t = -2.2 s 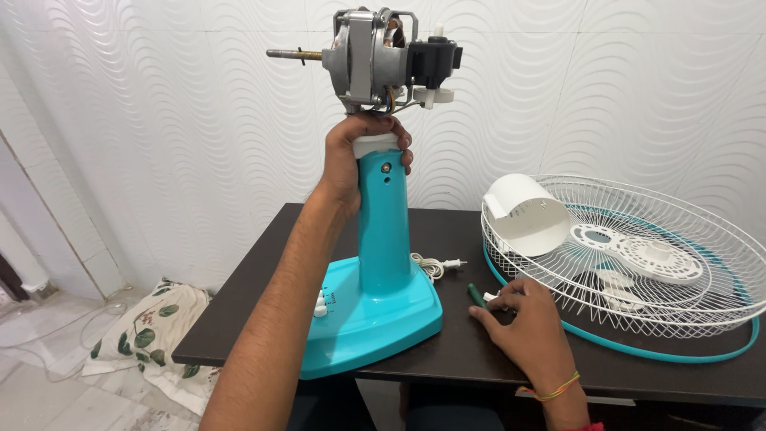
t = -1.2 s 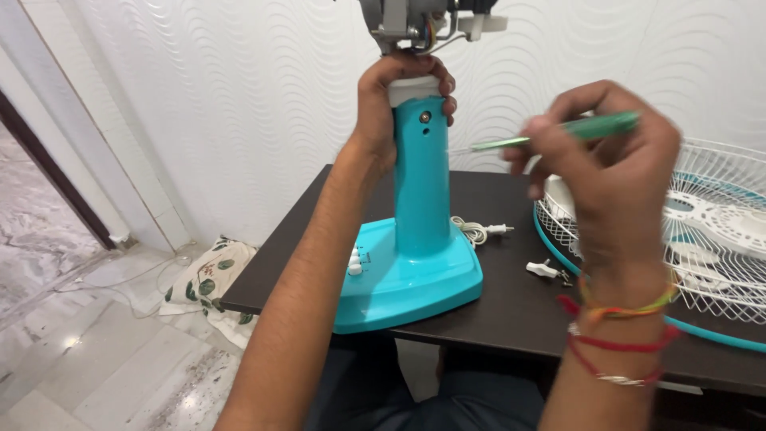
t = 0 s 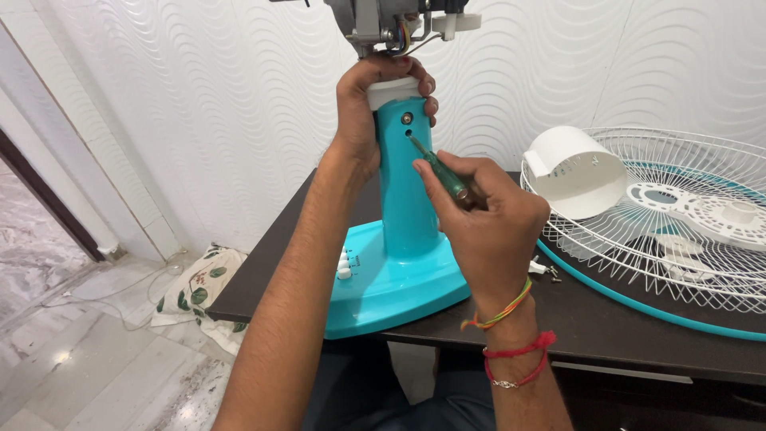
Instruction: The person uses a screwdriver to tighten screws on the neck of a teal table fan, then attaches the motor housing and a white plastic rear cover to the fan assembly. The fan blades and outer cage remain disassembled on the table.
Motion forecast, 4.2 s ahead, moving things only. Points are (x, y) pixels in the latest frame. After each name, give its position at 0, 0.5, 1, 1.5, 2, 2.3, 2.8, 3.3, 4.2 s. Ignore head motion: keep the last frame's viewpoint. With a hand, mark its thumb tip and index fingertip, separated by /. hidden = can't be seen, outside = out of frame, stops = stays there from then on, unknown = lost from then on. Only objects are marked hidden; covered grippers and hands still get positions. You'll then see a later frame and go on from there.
green-handled screwdriver: (439, 171) (436, 163) (436, 166) (437, 166) (437, 172) (444, 140) (451, 160) (447, 177) (466, 155)
left hand: (398, 65)/(418, 75) (400, 64)/(420, 74) (400, 68)/(434, 58) (429, 86)/(416, 83) (428, 85)/(414, 88) (438, 83)/(420, 84) (435, 82)/(425, 83) (434, 79)/(431, 84) (423, 65)/(426, 66)
right hand: (422, 166)/(439, 154) (412, 156)/(424, 147) (416, 164)/(426, 160) (421, 165)/(432, 168) (421, 168)/(432, 169) (419, 142)/(432, 122) (430, 152)/(442, 136) (433, 161)/(436, 140) (451, 161)/(472, 138)

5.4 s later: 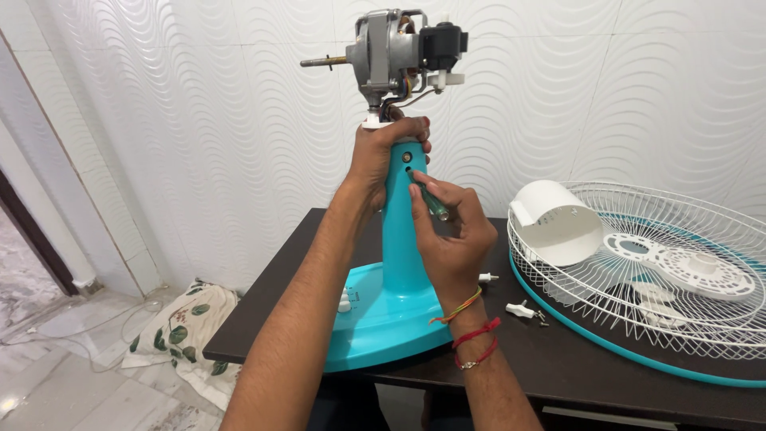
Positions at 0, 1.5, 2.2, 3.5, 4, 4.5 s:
green-handled screwdriver: (429, 198) (504, 266) (484, 321) (483, 321) hidden hidden
white wing knob bolt: (521, 310) (521, 310) hidden (507, 267) (434, 194) (426, 187)
right hand: (413, 192)/(427, 186) (493, 264)/(506, 266) (480, 306)/(490, 300) (506, 276)/(516, 279) (440, 212)/(434, 199) (435, 204)/(431, 193)

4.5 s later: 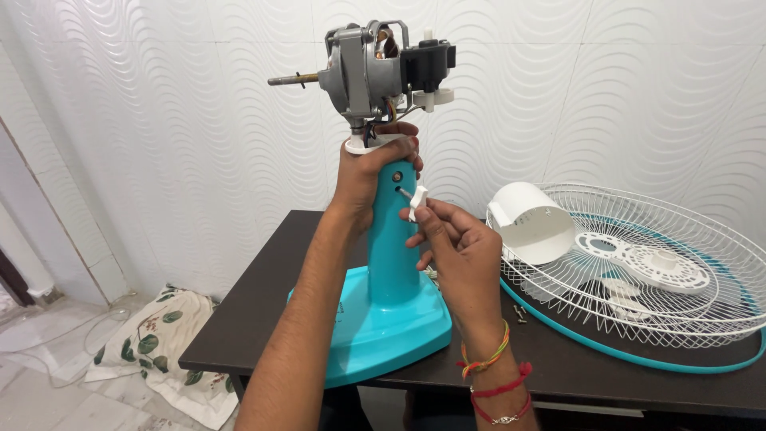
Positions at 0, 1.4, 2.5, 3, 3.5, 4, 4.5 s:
white wing knob bolt: (416, 202) (401, 195) (396, 194) (397, 195) (398, 196) stops
right hand: (421, 213)/(416, 200) (404, 203)/(399, 202) (402, 197)/(405, 221) (402, 200)/(398, 170) (403, 206)/(402, 217) (404, 207)/(414, 173) (404, 208)/(399, 179)

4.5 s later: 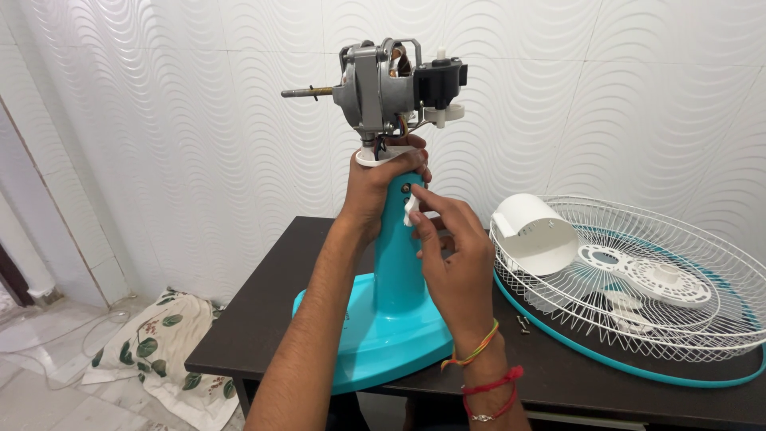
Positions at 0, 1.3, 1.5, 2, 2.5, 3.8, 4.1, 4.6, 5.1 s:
right hand: (414, 217)/(410, 187) (381, 216)/(409, 190) (384, 227)/(408, 199) (400, 200)/(422, 184) (393, 223)/(422, 206) (411, 204)/(391, 228) (417, 221)/(437, 211) (392, 242)/(404, 226) (420, 245)/(420, 217)

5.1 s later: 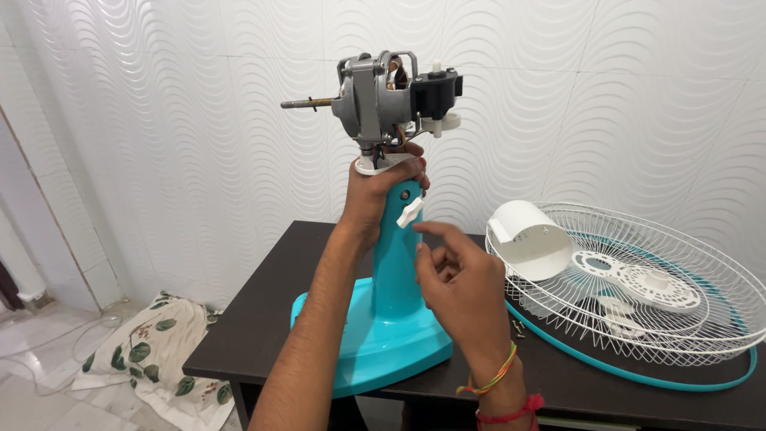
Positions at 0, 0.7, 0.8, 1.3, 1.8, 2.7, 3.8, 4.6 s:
right hand: (418, 250)/(418, 223) (409, 247)/(424, 202) (410, 243)/(425, 197) (395, 223)/(399, 246) (404, 236)/(408, 198) (442, 220)/(427, 255) (394, 230)/(417, 202) (422, 193)/(403, 243)

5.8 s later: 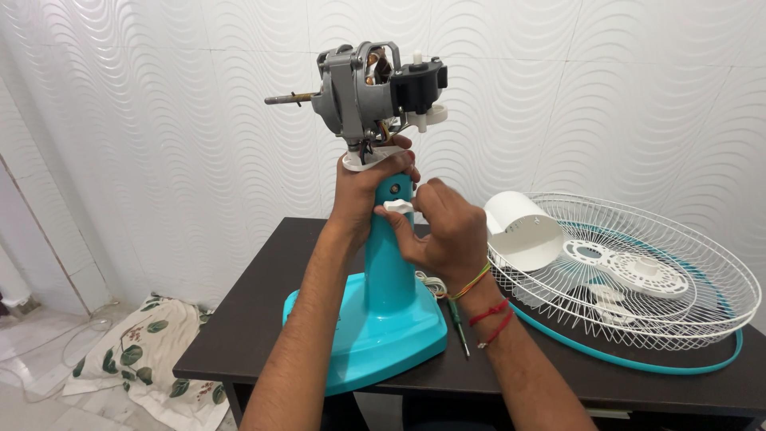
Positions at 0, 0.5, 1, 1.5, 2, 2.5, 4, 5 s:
green-handled screwdriver: (457, 322) (457, 322) (457, 322) (457, 322) (473, 327) (466, 319) stops
white wing knob bolt: (399, 207) (401, 204) (399, 205) (403, 201) (394, 184) hidden (404, 172) (404, 172)
left hand: (404, 161)/(407, 146) (405, 160)/(407, 145) (406, 158)/(406, 146) (406, 155)/(406, 144) (388, 136)/(379, 141) (393, 140)/(375, 131) (399, 145)/(395, 139) (407, 152)/(395, 137)
right hand: (379, 210)/(416, 207) (385, 197)/(415, 224) (411, 212)/(424, 217) (455, 296)/(472, 298) (463, 322)/(475, 317) (460, 318)/(469, 313) (381, 79)/(380, 85) (399, 76)/(383, 80)

